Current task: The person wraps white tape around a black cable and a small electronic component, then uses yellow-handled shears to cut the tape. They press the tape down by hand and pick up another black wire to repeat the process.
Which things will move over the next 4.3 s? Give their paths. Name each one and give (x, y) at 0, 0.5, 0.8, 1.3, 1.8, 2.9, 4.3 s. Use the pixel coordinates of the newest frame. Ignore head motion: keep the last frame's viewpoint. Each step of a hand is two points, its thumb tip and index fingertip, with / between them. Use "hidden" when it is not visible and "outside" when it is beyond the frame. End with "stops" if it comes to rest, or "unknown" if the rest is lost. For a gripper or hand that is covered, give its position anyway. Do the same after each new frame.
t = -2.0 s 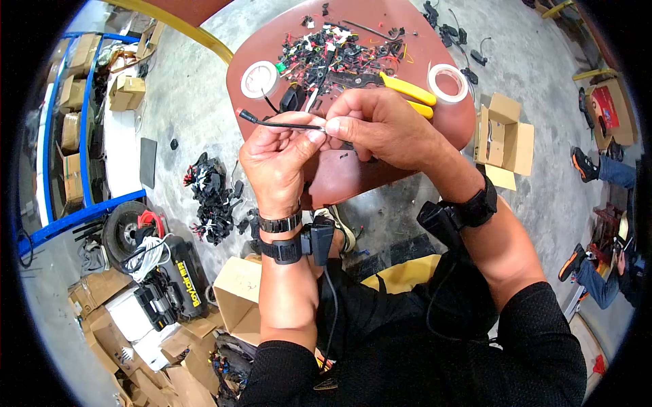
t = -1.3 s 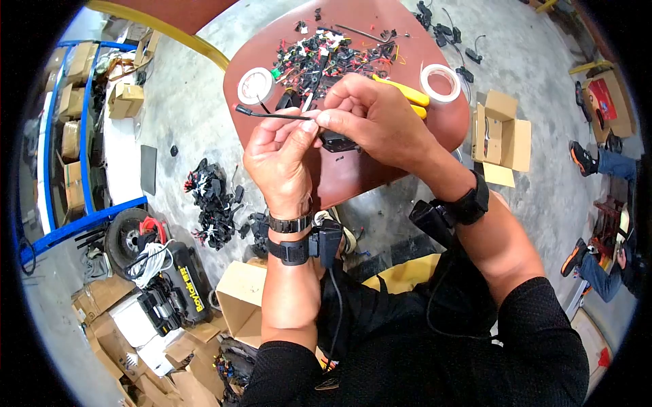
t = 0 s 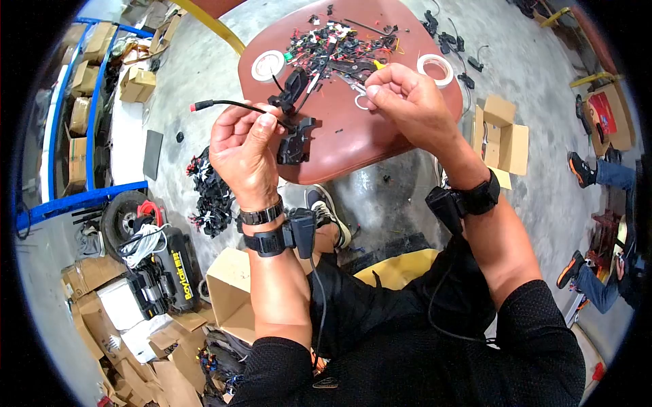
black cable with switch component and red plug: (281, 124) (279, 127) (291, 126) (305, 111) (317, 124) (348, 123) (318, 89)
white tape roll: (435, 70) (435, 70) (435, 70) (435, 70) (435, 70) hidden (425, 59)
left hand: (265, 118)/(248, 101) (266, 121)/(243, 104) (281, 109)/(251, 91) (298, 92)/(266, 76) (315, 89)/(284, 70) (350, 99)/(317, 69) (326, 95)/(319, 73)
right hand: (371, 90)/(369, 91) (370, 89)/(366, 90) (373, 88)/(367, 86) (369, 89)/(365, 83) (365, 95)/(361, 89) (403, 58)/(400, 54) (426, 70)/(424, 40)

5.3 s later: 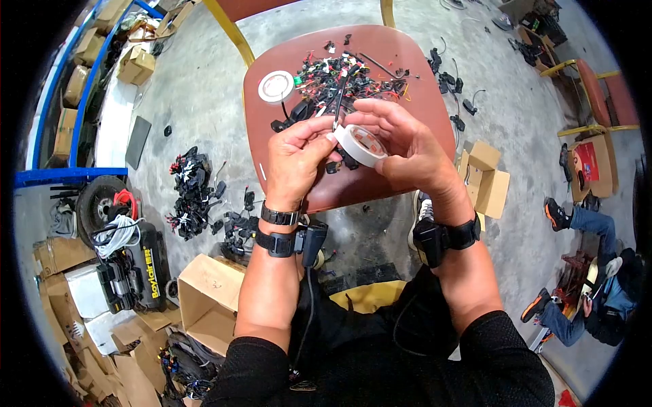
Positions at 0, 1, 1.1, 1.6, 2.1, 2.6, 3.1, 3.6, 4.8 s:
black cable with switch component and red plug: (335, 124) (342, 123) (342, 123) (338, 126) (348, 127) stops
white tape roll: (363, 144) (368, 139) (369, 140) (370, 140) (362, 159) (360, 153) (368, 147) (370, 142) (377, 138)
left hand: (334, 136)/(338, 119) (328, 132)/(342, 125) (330, 132)/(342, 124) (332, 135)/(339, 127) (341, 139)/(347, 133) stops
right hand: (373, 161)/(358, 103) (376, 156)/(368, 97) (376, 156)/(367, 97) (377, 154)/(365, 103) (343, 167)/(343, 128) (342, 171)/(353, 126) (358, 156)/(359, 133) (363, 140)/(359, 140) (359, 137)/(362, 138)

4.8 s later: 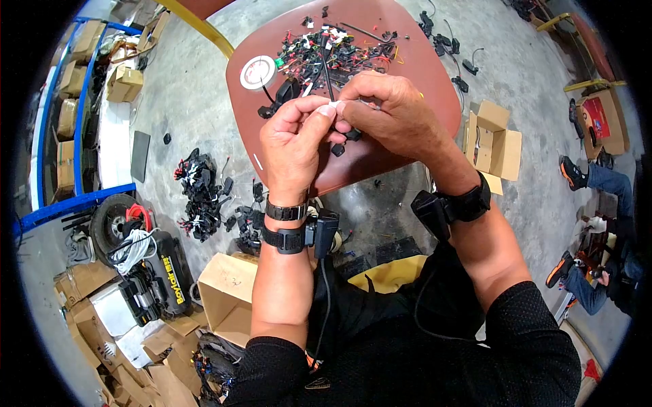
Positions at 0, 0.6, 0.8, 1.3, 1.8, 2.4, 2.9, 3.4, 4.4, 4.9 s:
black cable with switch component and red plug: (333, 102) (334, 104) (334, 105) (333, 105) (333, 109) (333, 113) (334, 119) (336, 120) (341, 111) (334, 117)
left hand: (327, 108)/(333, 101) (326, 108)/(331, 105) (326, 108)/(330, 105) (326, 109)/(329, 104) (327, 114)/(328, 95) (327, 118)/(333, 109) (329, 122)/(335, 116) (330, 123)/(331, 115) (338, 117)/(343, 107) (338, 124)/(338, 114)
right hand: (346, 108)/(351, 109) (346, 111)/(347, 108) (348, 110)/(347, 107) (345, 109)/(341, 103) (339, 114)/(340, 108) (346, 118)/(346, 117) (344, 124)/(341, 120) (345, 125)/(342, 121) (348, 110)/(352, 109) (348, 120)/(347, 108)

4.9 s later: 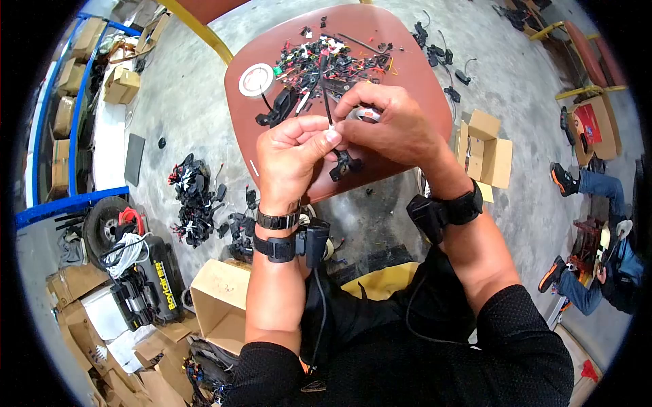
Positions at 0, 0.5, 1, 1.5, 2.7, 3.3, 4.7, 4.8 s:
black cable with switch component and red plug: (331, 125) (327, 131) (338, 135) (330, 131) (320, 117) (321, 117) (314, 116) (313, 111)
left hand: (334, 132)/(334, 123) (332, 137)/(334, 133) (336, 140)/(334, 146) (335, 137)/(331, 137) (321, 124)/(329, 116) (322, 126)/(325, 111) (314, 118)/(317, 109) (313, 116)/(315, 106)
right hand: (344, 128)/(343, 117) (349, 135)/(347, 126) (353, 137)/(355, 127) (346, 129)/(350, 120) (337, 124)/(336, 113) (338, 122)/(339, 114) (344, 132)/(342, 110) (343, 128)/(342, 108)

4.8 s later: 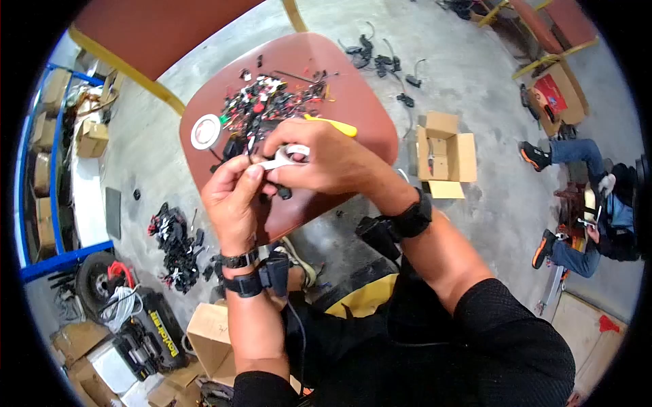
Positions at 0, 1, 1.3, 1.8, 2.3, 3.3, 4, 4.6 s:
black cable with switch component and red plug: (252, 161) (256, 155) (257, 153) (260, 154) (262, 156) (258, 153) (264, 155) (264, 159)
left hand: (252, 166)/(254, 155) (262, 163)/(260, 149) (259, 159)/(259, 150) (261, 161)/(264, 153) (262, 163)/(265, 159) (254, 158)/(263, 154) (261, 165)/(267, 154) (268, 168)/(264, 158)
right hand: (280, 173)/(276, 153) (276, 162)/(272, 149) (274, 160)/(271, 148) (275, 160)/(274, 152) (270, 159)/(275, 153) (270, 160)/(269, 150) (270, 161)/(272, 155) (273, 165)/(272, 158)

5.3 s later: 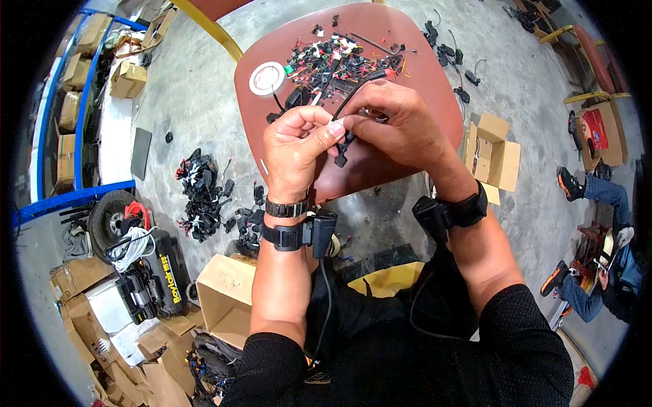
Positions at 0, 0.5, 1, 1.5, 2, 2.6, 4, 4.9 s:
black cable with switch component and red plug: (334, 120) (334, 118) (332, 105) (335, 105) (338, 107) (337, 106) (338, 99) (336, 100)
white tape roll: (373, 116) (373, 112) (372, 105) (374, 107) (375, 106) (373, 104) stops
left hand: (337, 126)/(331, 123) (338, 122)/(336, 119) (329, 111)/(332, 108) (332, 107)/(341, 105) (336, 118)/(339, 107) (338, 112)/(334, 99) (333, 112)/(326, 88) (337, 109)/(334, 93)
right hand: (351, 122)/(352, 115) (353, 121)/(353, 114) (347, 110)/(355, 106) (351, 111)/(353, 105) (351, 114)/(352, 106) (349, 111)/(350, 101) (357, 109)/(355, 97) (351, 107)/(353, 94)

